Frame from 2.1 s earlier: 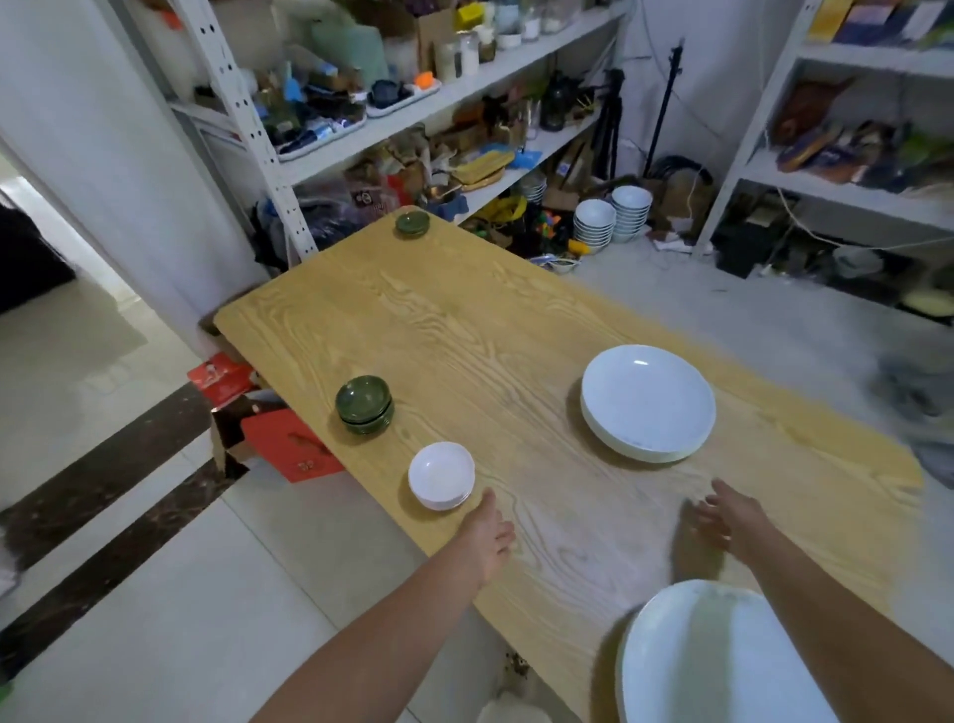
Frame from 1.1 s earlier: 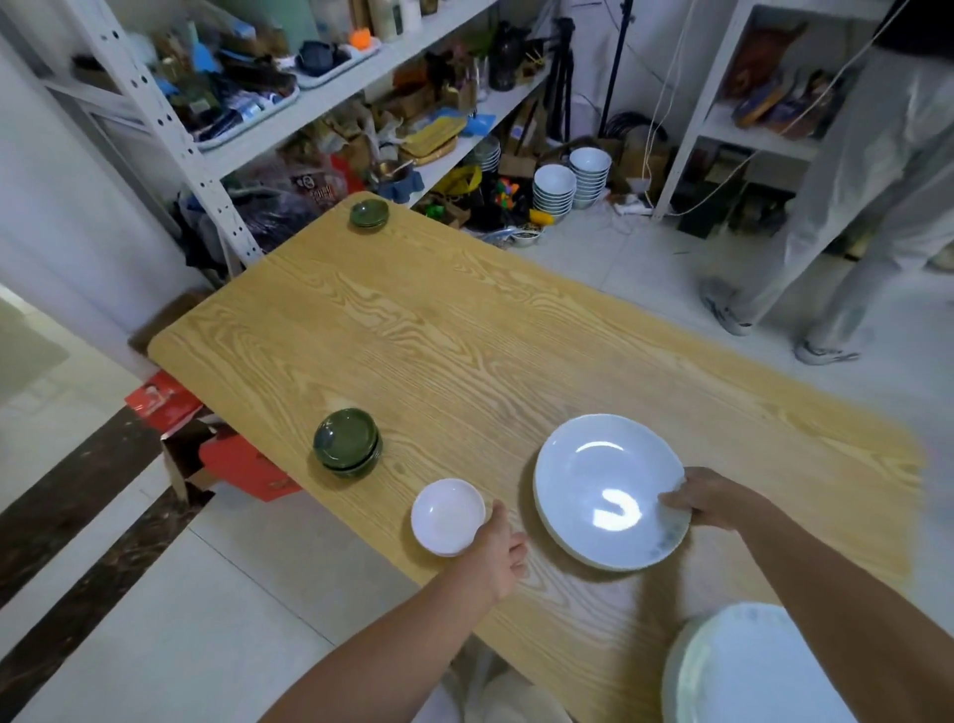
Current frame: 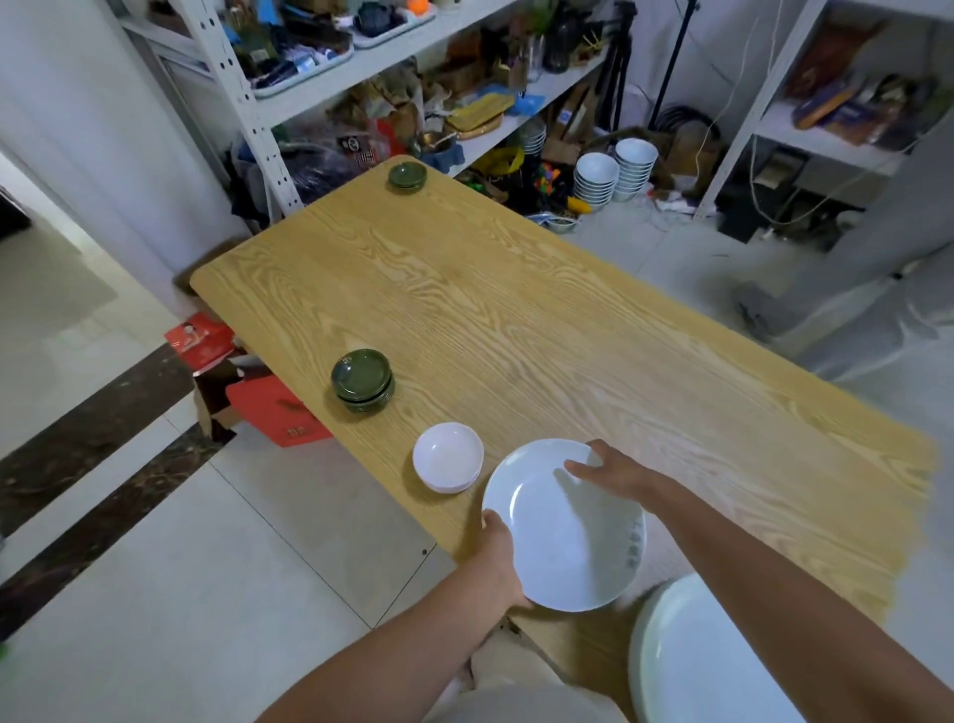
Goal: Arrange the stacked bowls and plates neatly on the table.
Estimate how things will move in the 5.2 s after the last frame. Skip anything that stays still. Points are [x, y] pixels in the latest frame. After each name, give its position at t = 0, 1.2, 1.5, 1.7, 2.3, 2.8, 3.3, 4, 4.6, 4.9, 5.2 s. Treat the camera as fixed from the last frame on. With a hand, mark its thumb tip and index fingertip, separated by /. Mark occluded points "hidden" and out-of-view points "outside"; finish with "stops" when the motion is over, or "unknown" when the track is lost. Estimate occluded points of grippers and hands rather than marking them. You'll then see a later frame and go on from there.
stack of white plates: [563, 525] [566, 558] [567, 557] [567, 555] [571, 555] [573, 558] [573, 577] stops
stack of small white bowls: [447, 456] [447, 456] [447, 456] [447, 456] [447, 456] [447, 456] [447, 456] [454, 476] [459, 493] stops
left hand: [493, 506]/[523, 537] [470, 538]/[511, 549] [467, 536]/[511, 547] [459, 533]/[505, 555] [461, 537]/[512, 551] [423, 503]/[463, 526] [384, 442]/[394, 474] [411, 463]/[428, 477] [408, 479]/[431, 494] [392, 493]/[408, 516] [397, 483]/[425, 512]
right hand: [563, 461]/[580, 451] [572, 482]/[592, 490] [577, 482]/[598, 500] [578, 476]/[588, 503] [577, 474]/[578, 488] [577, 460]/[589, 485] [476, 419]/[478, 409] [484, 449]/[457, 440] [467, 498]/[458, 453] [470, 513]/[457, 445] [458, 498]/[458, 439]

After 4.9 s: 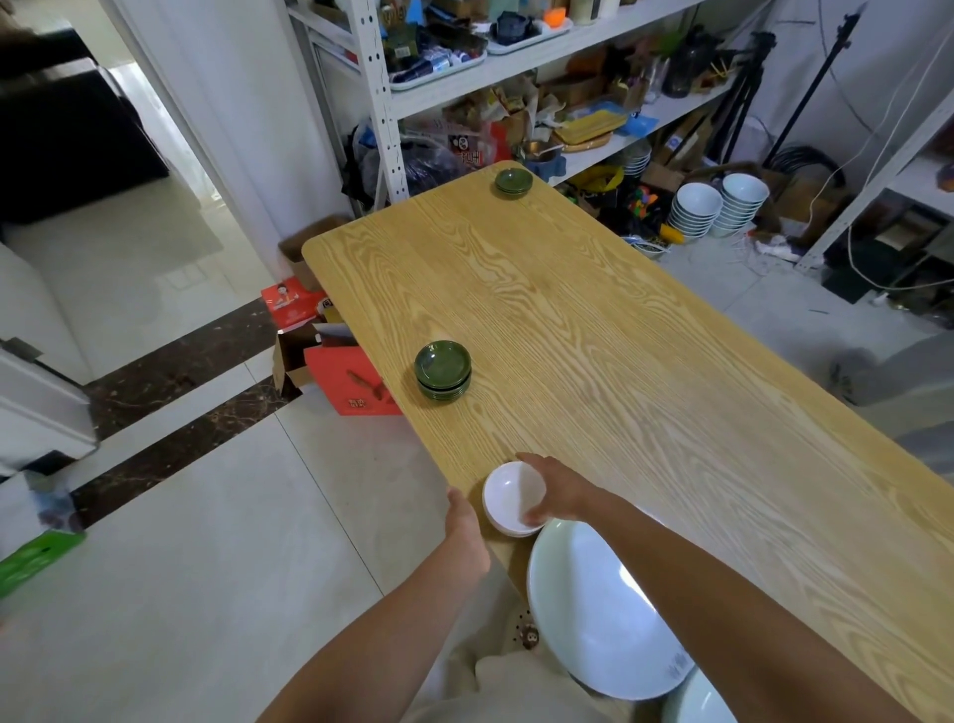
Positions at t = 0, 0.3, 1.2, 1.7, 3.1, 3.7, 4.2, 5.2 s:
left hand: [453, 484]/[460, 509] [459, 476]/[476, 509] [490, 484]/[504, 491] [465, 474]/[492, 494] [392, 331]/[412, 360] [425, 322]/[441, 371] [407, 341]/[425, 373] [404, 334]/[424, 369]
right hand: [524, 522]/[521, 452] [515, 504]/[523, 446] [501, 472]/[498, 465] [498, 463]/[501, 470] [435, 405]/[471, 340] [435, 329]/[453, 351] [479, 338]/[487, 367] [460, 332]/[455, 360]

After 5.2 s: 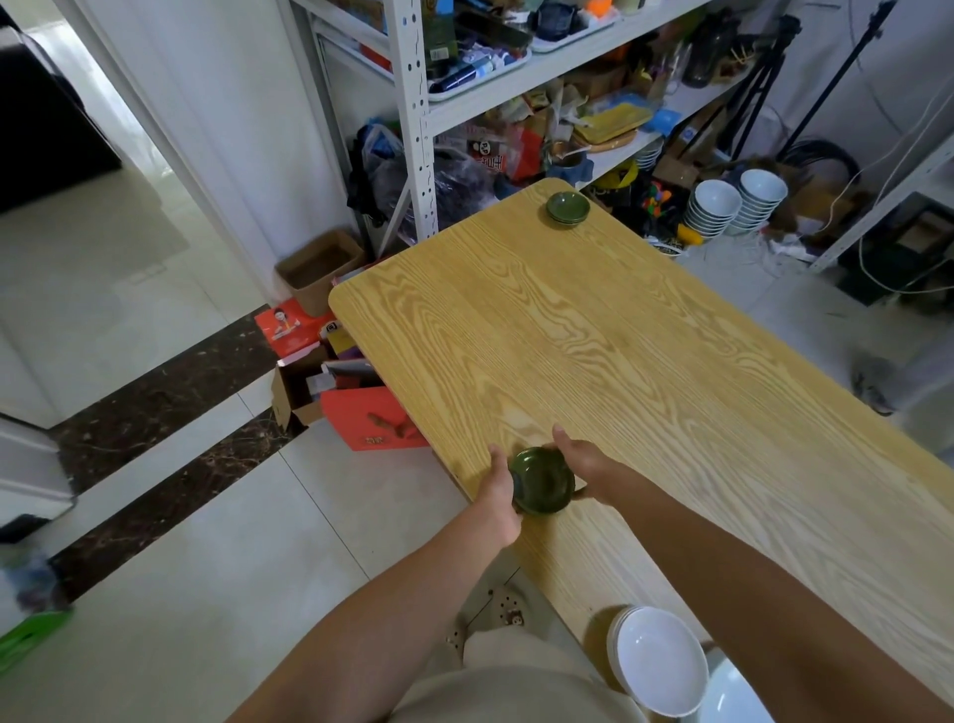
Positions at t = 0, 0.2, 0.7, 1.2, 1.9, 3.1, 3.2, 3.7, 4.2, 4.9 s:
stack of green bowls: [541, 480] [547, 496] [566, 553] [568, 558] [591, 588] stops
single green bowl: [566, 207] [566, 207] [566, 207] [566, 207] [566, 207] [566, 207] [566, 207] [566, 207] [567, 204] [561, 250]
left hand: [496, 438]/[511, 468] [504, 457]/[508, 488] [516, 507]/[527, 534] [512, 531]/[526, 561] [555, 555]/[572, 580] [418, 411]/[384, 370] [417, 379]/[389, 331] [487, 269]/[470, 233] [546, 191]/[540, 187] [540, 217]/[546, 243]
right hand: [555, 424]/[541, 450] [554, 438]/[542, 464] [563, 478]/[556, 511] [559, 496]/[541, 506] [585, 507]/[573, 538] [594, 426]/[624, 412] [587, 398]/[622, 383] [583, 291]/[617, 290] [592, 209]/[603, 213] [581, 251]/[579, 251]

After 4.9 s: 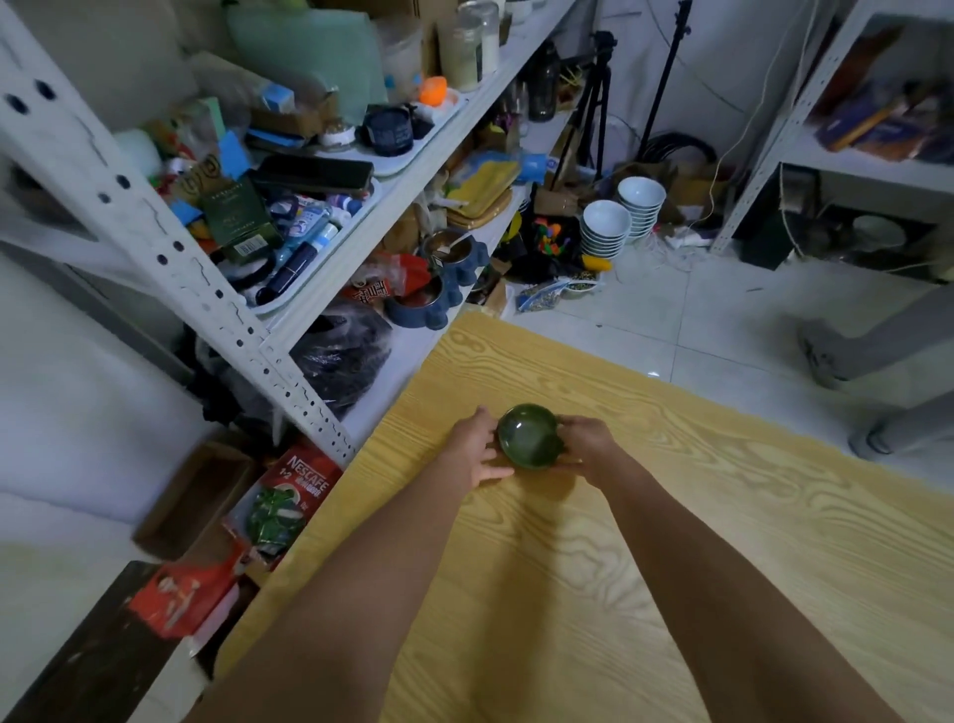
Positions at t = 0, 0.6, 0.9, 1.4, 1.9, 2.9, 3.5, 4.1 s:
single green bowl: [529, 435] outside outside outside outside outside outside outside
left hand: [486, 410]/[504, 431] outside outside outside outside outside outside outside
right hand: [558, 433]/[551, 424] outside outside outside outside outside outside outside

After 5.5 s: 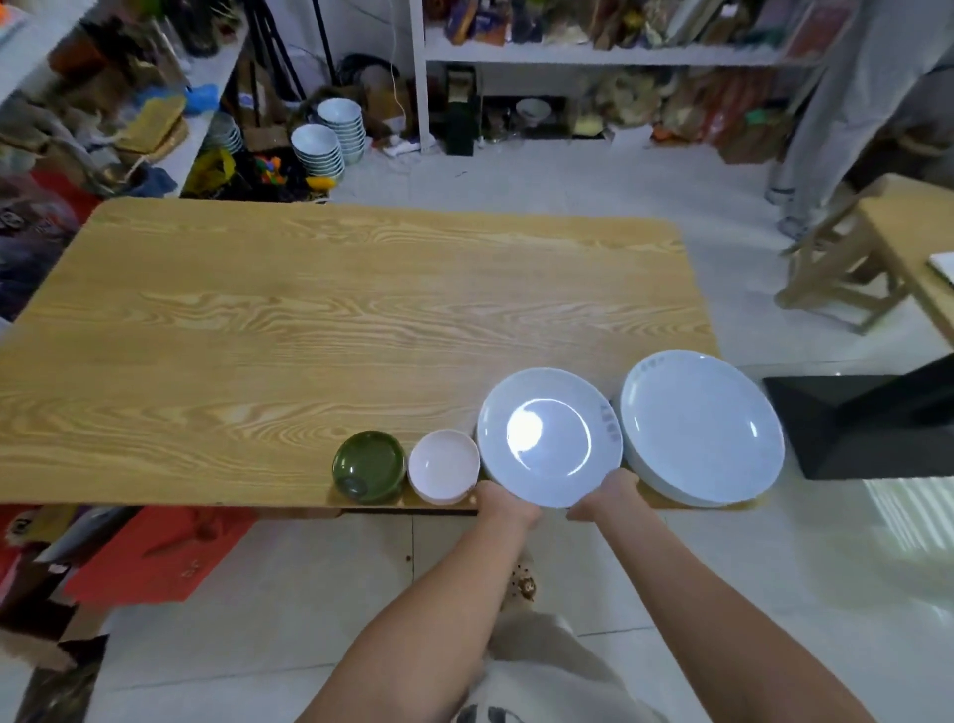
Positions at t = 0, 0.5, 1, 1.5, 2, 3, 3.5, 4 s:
left hand: [487, 465]/[513, 450] [502, 460]/[516, 446] [537, 331]/[523, 338] [564, 356]/[534, 362] [616, 363]/[586, 356] [660, 336]/[621, 367] [656, 333]/[625, 369] [616, 336]/[596, 378]
right hand: [568, 476]/[586, 459] [570, 486]/[587, 470] [613, 474]/[582, 472] [618, 450]/[574, 462] [777, 503]/[704, 482] [809, 385]/[766, 418] [776, 377]/[726, 416] [762, 380]/[728, 415]

